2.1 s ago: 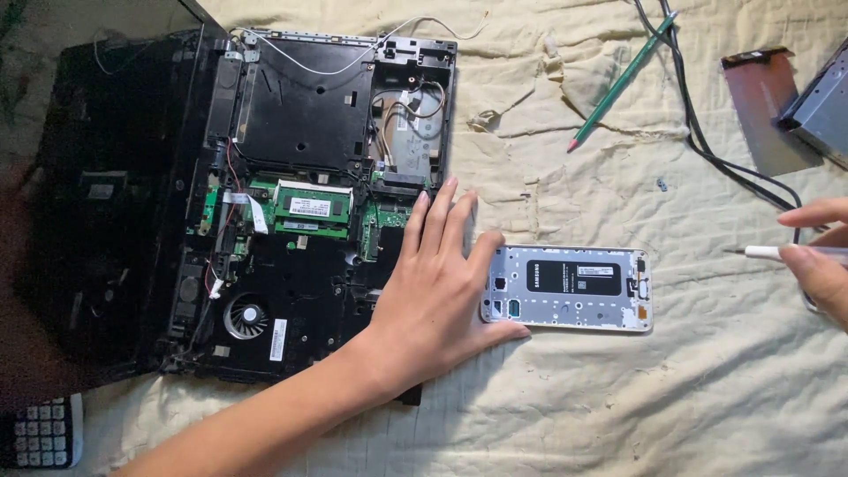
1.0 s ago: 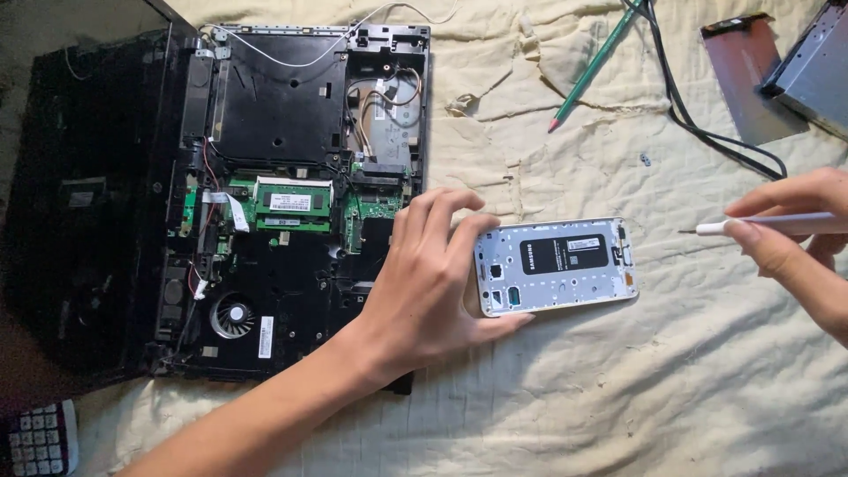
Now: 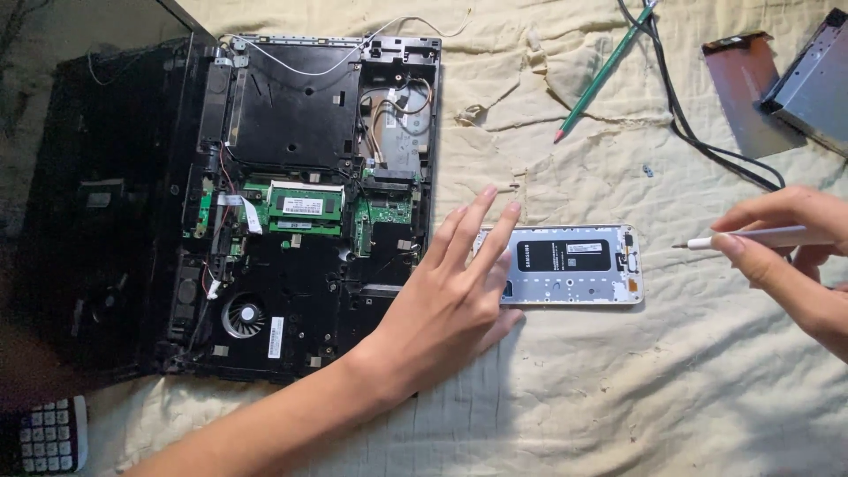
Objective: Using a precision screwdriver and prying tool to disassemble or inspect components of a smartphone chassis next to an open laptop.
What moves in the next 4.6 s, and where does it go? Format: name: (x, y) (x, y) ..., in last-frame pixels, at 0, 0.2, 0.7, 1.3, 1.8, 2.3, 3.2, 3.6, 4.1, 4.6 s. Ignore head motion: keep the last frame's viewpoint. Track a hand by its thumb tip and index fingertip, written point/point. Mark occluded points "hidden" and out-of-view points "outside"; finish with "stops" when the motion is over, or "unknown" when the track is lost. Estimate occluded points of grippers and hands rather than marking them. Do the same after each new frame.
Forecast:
opened Samsung smartphone chassis: (559, 266) (559, 266) (559, 266) (571, 282) (586, 305) (577, 307) (577, 305) (581, 303) (590, 301) (590, 301)
white precision screwdriver: (749, 238) (749, 240) (737, 243) (795, 222) (784, 224) (767, 214) (728, 251) (693, 268) (686, 271) (700, 271)
left hand: (524, 316)/(498, 256) (524, 321)/(504, 240) (541, 334)/(508, 248) (524, 335)/(525, 253) (537, 350)/(543, 252) (515, 363)/(504, 244) (520, 350)/(489, 269) (528, 351)/(496, 262) (554, 353)/(514, 252) (558, 349)/(497, 268)
right hand: (720, 237)/(718, 236) (718, 241)/(715, 243) (705, 245)/(705, 238) (777, 219)/(765, 210) (752, 210)/(777, 224) (733, 210)/(742, 209) (679, 254)/(691, 241) (653, 279)/(660, 269) (653, 266)/(642, 249) (669, 267)/(667, 264)

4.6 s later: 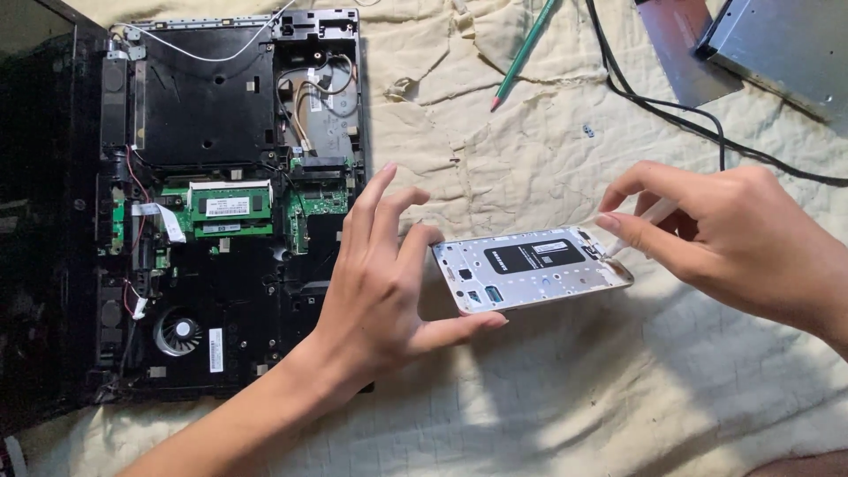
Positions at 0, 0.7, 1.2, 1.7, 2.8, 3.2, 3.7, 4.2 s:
white precision screwdriver: (641, 225) (637, 231) (611, 248) (599, 251) (517, 243) (511, 248) hidden hidden
left hand: (502, 323)/(438, 247) (506, 333)/(438, 252) (503, 333)/(435, 252) (508, 338)/(440, 247) (489, 323)/(447, 232) (489, 322)/(445, 234) (481, 323)/(439, 237) (487, 324)/(437, 235)
right hand: (611, 225)/(611, 222) (599, 237)/(601, 230) (585, 255)/(580, 244) (580, 258)/(578, 245) (495, 255)/(496, 238) (490, 258)/(493, 246) (494, 263)/(450, 246) (487, 269)/(445, 250)

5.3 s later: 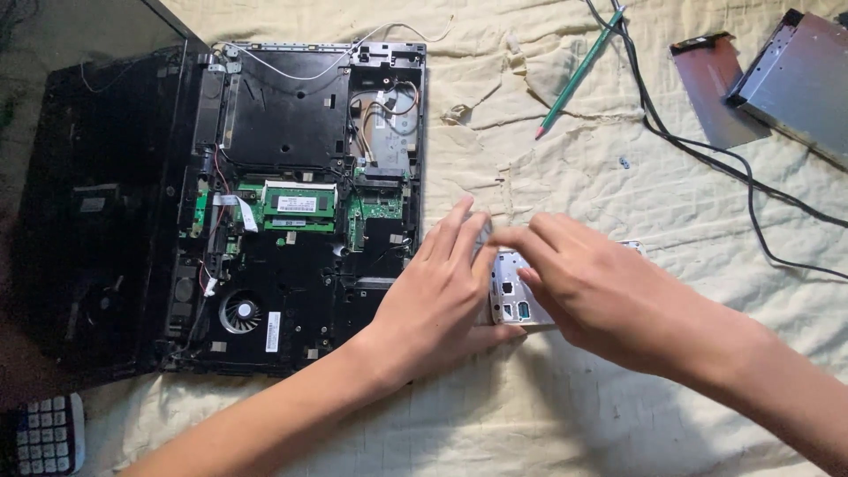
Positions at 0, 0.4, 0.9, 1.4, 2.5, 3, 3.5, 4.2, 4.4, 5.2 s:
white precision screwdriver: hidden hidden hidden hidden hidden hidden hidden (547, 272) (558, 265) (614, 213)
right hand: (517, 279)/(496, 247) (517, 281)/(503, 256) (516, 269)/(521, 249) (512, 282)/(515, 248) (514, 276)/(521, 260) (519, 282)/(496, 254) (532, 287)/(505, 262) (535, 283)/(519, 262) (549, 283)/(534, 254) (597, 225)/(611, 211)

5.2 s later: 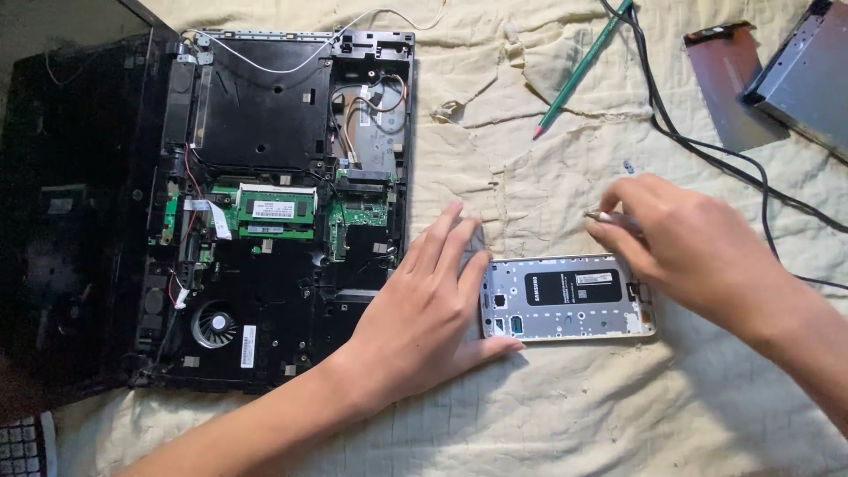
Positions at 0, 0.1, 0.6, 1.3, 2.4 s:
white precision screwdriver: (616, 220) (608, 213) (655, 182) (753, 140) outside
thin metal plate with black edge: (729, 89) (729, 89) (729, 89) (729, 89) (752, 105)
left hand: (521, 350)/(481, 255) (521, 350)/(481, 253) (524, 352)/(484, 255) (529, 363)/(500, 261) (532, 356)/(507, 232)
right hand: (598, 232)/(614, 217) (592, 225)/(613, 218) (639, 184)/(650, 183) (739, 166)/(752, 117) outside

